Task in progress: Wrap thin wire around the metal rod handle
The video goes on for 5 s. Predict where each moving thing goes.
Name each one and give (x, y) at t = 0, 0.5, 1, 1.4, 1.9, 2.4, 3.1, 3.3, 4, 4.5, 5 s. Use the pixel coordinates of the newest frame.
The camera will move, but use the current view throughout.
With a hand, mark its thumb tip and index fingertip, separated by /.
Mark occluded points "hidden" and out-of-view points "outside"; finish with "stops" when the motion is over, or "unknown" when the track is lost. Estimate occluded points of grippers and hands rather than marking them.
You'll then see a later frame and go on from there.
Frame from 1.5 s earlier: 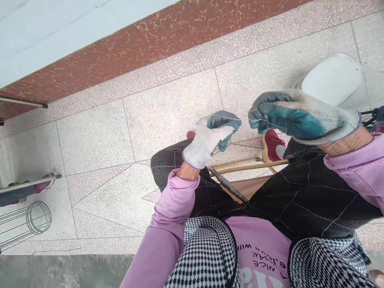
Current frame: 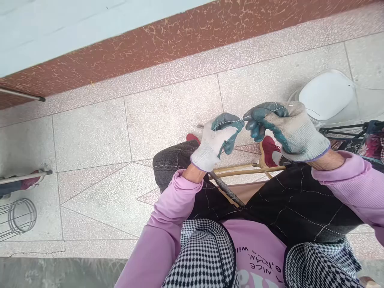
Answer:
thin metal wire: (245, 119) (254, 117) (254, 136) (235, 128) (225, 126) (235, 134) (240, 130) (239, 133) (239, 133) (244, 124) (242, 137)
left hand: (243, 123)/(237, 126) (249, 126)/(240, 129) (255, 131)/(247, 129) (236, 116)/(226, 120) (211, 95)/(212, 115) (231, 103)/(228, 120) (226, 99)/(229, 121) (228, 104)/(229, 120) (219, 107)/(216, 121) (234, 112)/(229, 125) (233, 109)/(232, 118)

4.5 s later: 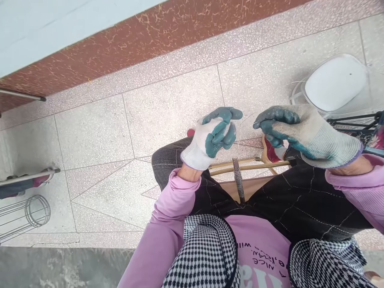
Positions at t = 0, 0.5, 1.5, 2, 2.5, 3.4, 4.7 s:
thin metal wire: (245, 118) (243, 133) (231, 134) (237, 123) (242, 125) (247, 116) (227, 121)
left hand: (234, 106)/(229, 120) (233, 102)/(232, 112) (216, 102)/(222, 111) (200, 94)/(204, 104) (218, 108)/(216, 118) (206, 101)/(209, 105) (195, 99)/(203, 99)
right hand: (256, 127)/(256, 128) (239, 141)/(240, 142) (268, 136)/(274, 137) unknown

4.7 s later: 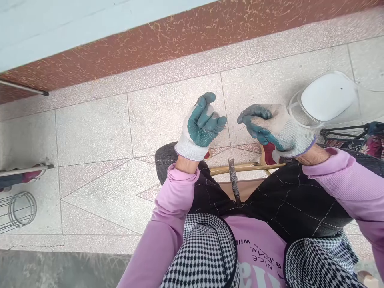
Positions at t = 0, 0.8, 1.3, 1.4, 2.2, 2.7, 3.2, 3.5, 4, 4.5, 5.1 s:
thin metal wire: (231, 122) (254, 96) (248, 95) (246, 96) (250, 105) (252, 109) (251, 112) (247, 111) (254, 107) (253, 126) (261, 134)
left hand: (202, 100)/(210, 99) (222, 103)/(229, 92) (239, 116)/(233, 93) (239, 116)/(234, 94) (244, 118)/(241, 93) (240, 119)/(242, 98) (240, 119)/(238, 100) (239, 119)/(237, 98) (235, 121)/(240, 103) (243, 128)/(246, 109) (249, 133)/(253, 111)
right hand: (234, 119)/(239, 124) (270, 132)/(262, 128) (269, 131)/(259, 131) (267, 134)/(260, 133) unknown

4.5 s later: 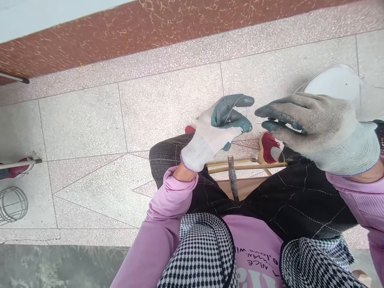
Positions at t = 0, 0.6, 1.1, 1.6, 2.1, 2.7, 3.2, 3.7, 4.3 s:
thin metal wire: (257, 125) (265, 134) (259, 133) (269, 128) (290, 128) (283, 129) (264, 120) (260, 119) (261, 123)
left hand: (245, 126)/(250, 105) (252, 132)/(258, 108) (239, 124)/(240, 110) (248, 121)/(249, 101) (235, 116)/(229, 75) (255, 133)/(262, 130) (251, 123)/(249, 119) (254, 125)/(249, 120) (258, 127)/(255, 117)
right hand: (265, 123)/(250, 119) (273, 132)/(259, 128) (283, 129)/(276, 127) (281, 130)/(276, 128) (283, 125)/(276, 120) (287, 123)/(276, 121) (284, 123)/(275, 117) (264, 124)/(264, 127) (271, 125)/(261, 126)

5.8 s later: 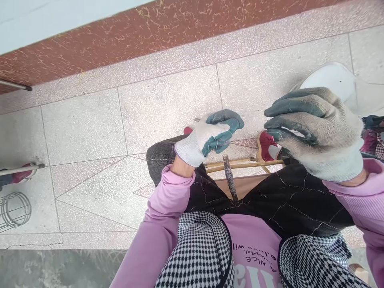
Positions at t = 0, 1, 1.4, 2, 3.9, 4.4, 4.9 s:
thin metal wire: (249, 139) (245, 145) (244, 144) (262, 146) (263, 114) (313, 127) (364, 169)
left hand: (247, 124)/(237, 127) (238, 121)/(233, 123) (241, 127)/(244, 125) (250, 156)/(249, 154) (197, 108)/(202, 104) (232, 150)/(233, 146) (204, 177)/(209, 166)
right hand: (271, 131)/(263, 131) (264, 145)/(249, 138) (267, 142)/(256, 147) (277, 131)/(283, 142) unknown

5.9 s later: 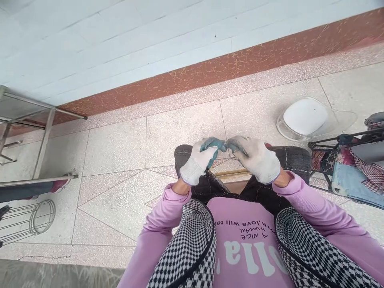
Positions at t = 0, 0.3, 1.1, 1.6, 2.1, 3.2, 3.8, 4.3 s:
thin metal wire: (226, 147) (234, 151) (245, 157) (247, 153) (242, 160) (241, 159) (241, 153) (241, 152)
left hand: (223, 146)/(219, 152) (222, 147)/(219, 150) (229, 166)/(231, 167) (230, 159)/(235, 157) (240, 167)/(244, 162) (239, 163)/(239, 163) (237, 159)/(240, 151) (238, 158)/(240, 153)
right hand: (230, 150)/(222, 146) (243, 150)/(239, 151) (258, 148)/(249, 147) (262, 150)/(255, 148) (247, 165)/(243, 168) (242, 160)/(240, 161) (242, 151)/(250, 158) (244, 158)/(238, 156)

